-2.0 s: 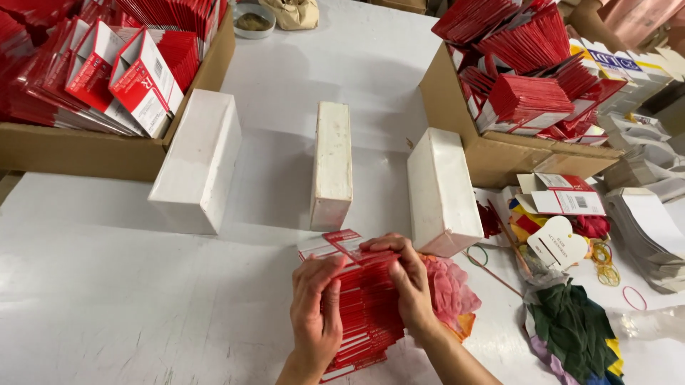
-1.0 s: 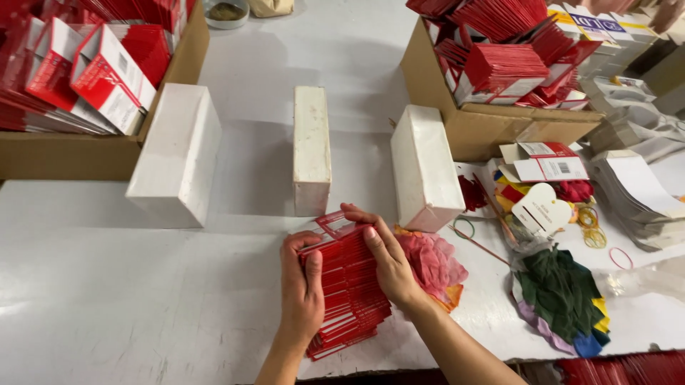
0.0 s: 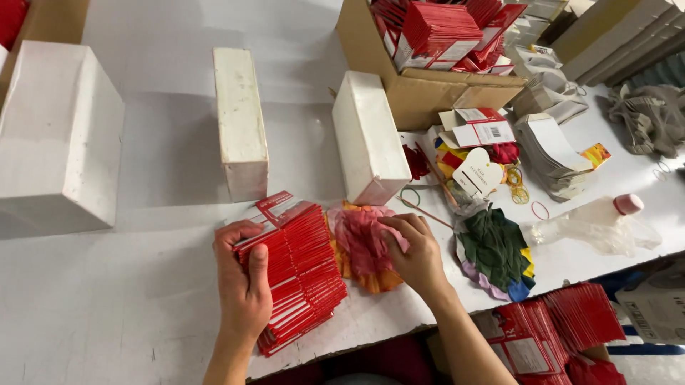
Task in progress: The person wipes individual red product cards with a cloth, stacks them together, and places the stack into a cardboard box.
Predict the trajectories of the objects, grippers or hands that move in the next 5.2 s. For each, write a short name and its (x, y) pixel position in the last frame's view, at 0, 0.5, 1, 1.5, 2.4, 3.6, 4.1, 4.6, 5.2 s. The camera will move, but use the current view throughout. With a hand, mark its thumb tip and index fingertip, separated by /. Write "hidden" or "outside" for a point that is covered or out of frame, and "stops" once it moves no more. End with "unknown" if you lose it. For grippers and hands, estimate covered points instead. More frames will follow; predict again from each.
stack of red product cards: (294, 273) (292, 278) (287, 320) (284, 298) (286, 302) (299, 281) (302, 274) (296, 251) (305, 268)
pink and orange cloth: (366, 246) (377, 237) (281, 246) (312, 229) (335, 251) (416, 251) (426, 246) stops
left hand: (259, 245)/(254, 235) (257, 247)/(253, 236) (266, 265)/(236, 233) (256, 257)/(256, 248) (269, 256)/(259, 251) (278, 246)/(264, 240) (252, 239)/(265, 229) (247, 237)/(261, 226) (276, 247)/(268, 219)
right hand: (384, 234)/(382, 220) (391, 228)/(391, 220) (290, 261)/(271, 243) (318, 238)/(308, 228) (341, 255)/(336, 249) (438, 245)/(434, 220) outside/(355, 308) (265, 350)/(284, 273) (315, 280)/(341, 225)

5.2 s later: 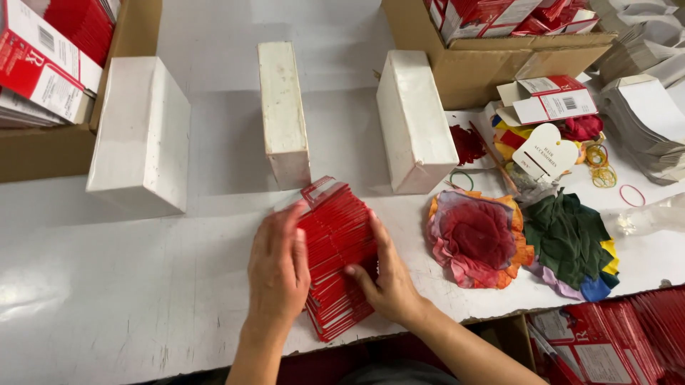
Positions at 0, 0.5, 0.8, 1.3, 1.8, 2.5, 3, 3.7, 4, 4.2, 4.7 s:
stack of red product cards: (338, 257) (340, 253) (335, 261) (327, 238) (333, 247) (333, 244) (324, 245) (334, 260) (333, 261) (341, 262) (349, 272)
pink and orange cloth: (477, 237) (477, 237) (461, 242) (358, 270) (367, 268) (359, 277) (355, 258) (416, 243) (388, 238) (457, 247) (454, 226)
left hand: (309, 235)/(301, 208) (347, 296)/(304, 210) (339, 305)/(302, 210) (313, 289)/(305, 214) (312, 289)/(312, 218) (306, 282)/(308, 215) (309, 288)/(305, 217) (335, 284)/(299, 214) (333, 278)/(297, 216) (335, 277)/(294, 216) (345, 267)/(300, 210)
right hand: (350, 268)/(374, 214) (507, 210)/(525, 188) (495, 237)/(510, 240) (357, 295)/(356, 289) (368, 289)/(364, 278) (357, 301)/(357, 291) (350, 278)/(344, 270) (415, 246)/(417, 234) (385, 254)/(378, 241) (473, 244)/(467, 208) (390, 321)/(412, 267)

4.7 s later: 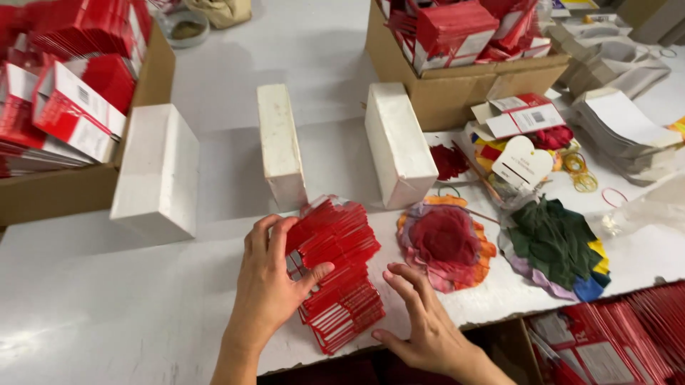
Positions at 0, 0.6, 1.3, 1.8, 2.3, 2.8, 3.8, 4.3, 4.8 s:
stack of red product cards: (337, 273) (329, 265) (328, 253) (323, 267) (310, 265) (336, 258) (355, 316) (297, 237) (289, 221)
left hand: (334, 268)/(292, 219) (287, 224)/(288, 217) (268, 225)/(301, 210) (265, 224)/(297, 208) (255, 218)/(299, 215) (303, 210)/(310, 195) (329, 286)/(318, 262) (237, 195)/(280, 185) (231, 185)/(283, 181)
right hand: (381, 322)/(395, 267) (364, 247)/(347, 210) (351, 346)/(357, 274) (334, 362)/(346, 269) (316, 340)/(331, 252) (340, 334)/(349, 268) (371, 350)/(383, 345) (317, 301)/(283, 247) (299, 273)/(256, 257)

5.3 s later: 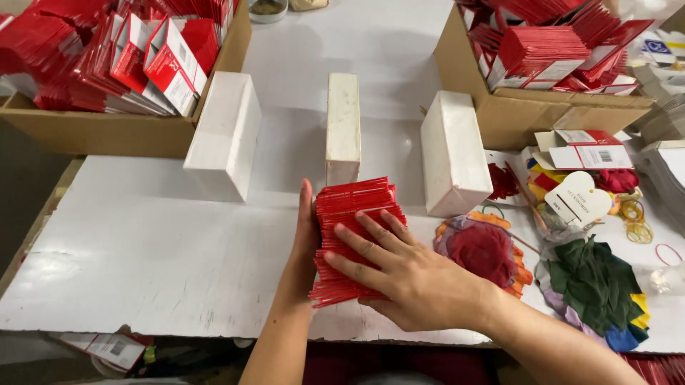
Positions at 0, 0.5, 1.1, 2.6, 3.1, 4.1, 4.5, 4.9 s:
stack of red product cards: (353, 237) (364, 263) (358, 285) (366, 252) (369, 257) (366, 284) (373, 283) (373, 284)
pink and orange cloth: (482, 252) (482, 252) (482, 252) (482, 252) (482, 252) (370, 239) (378, 247) (382, 244)
left hand: (299, 180)/(365, 192) (322, 181)/(359, 205) (286, 278)/(316, 248) (343, 266)/(348, 263) (348, 260)/(355, 266) (352, 261)/(355, 254) (356, 264)/(359, 246) (356, 259)/(358, 247)
right hand: (361, 306)/(327, 255) (361, 330)/(417, 230) (374, 317)/(382, 241) (393, 302)/(395, 253) (396, 292)/(395, 268) (382, 258)/(381, 236) (381, 260)/(377, 253) (383, 261)/(380, 255)

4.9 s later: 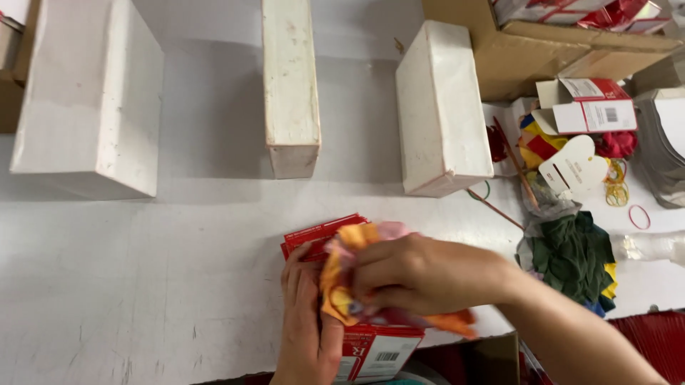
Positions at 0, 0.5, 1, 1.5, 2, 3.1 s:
stack of red product cards: (359, 332) (361, 313) (357, 300) (353, 293) (349, 309) (359, 311)
pink and orange cloth: (369, 276) (370, 257) (398, 238) (419, 232) (396, 313) (484, 265)
left hand: (331, 296)/(333, 272) (322, 299)/(328, 280) (313, 302)/(324, 293) (310, 302)/(322, 294) (327, 303)/(333, 274) (318, 303)/(328, 299)
right hand: (376, 317)/(370, 304) (362, 289)/(356, 277) (384, 253)/(381, 251) (422, 249)/(411, 241) (399, 325)/(394, 307) (513, 238)/(507, 220)

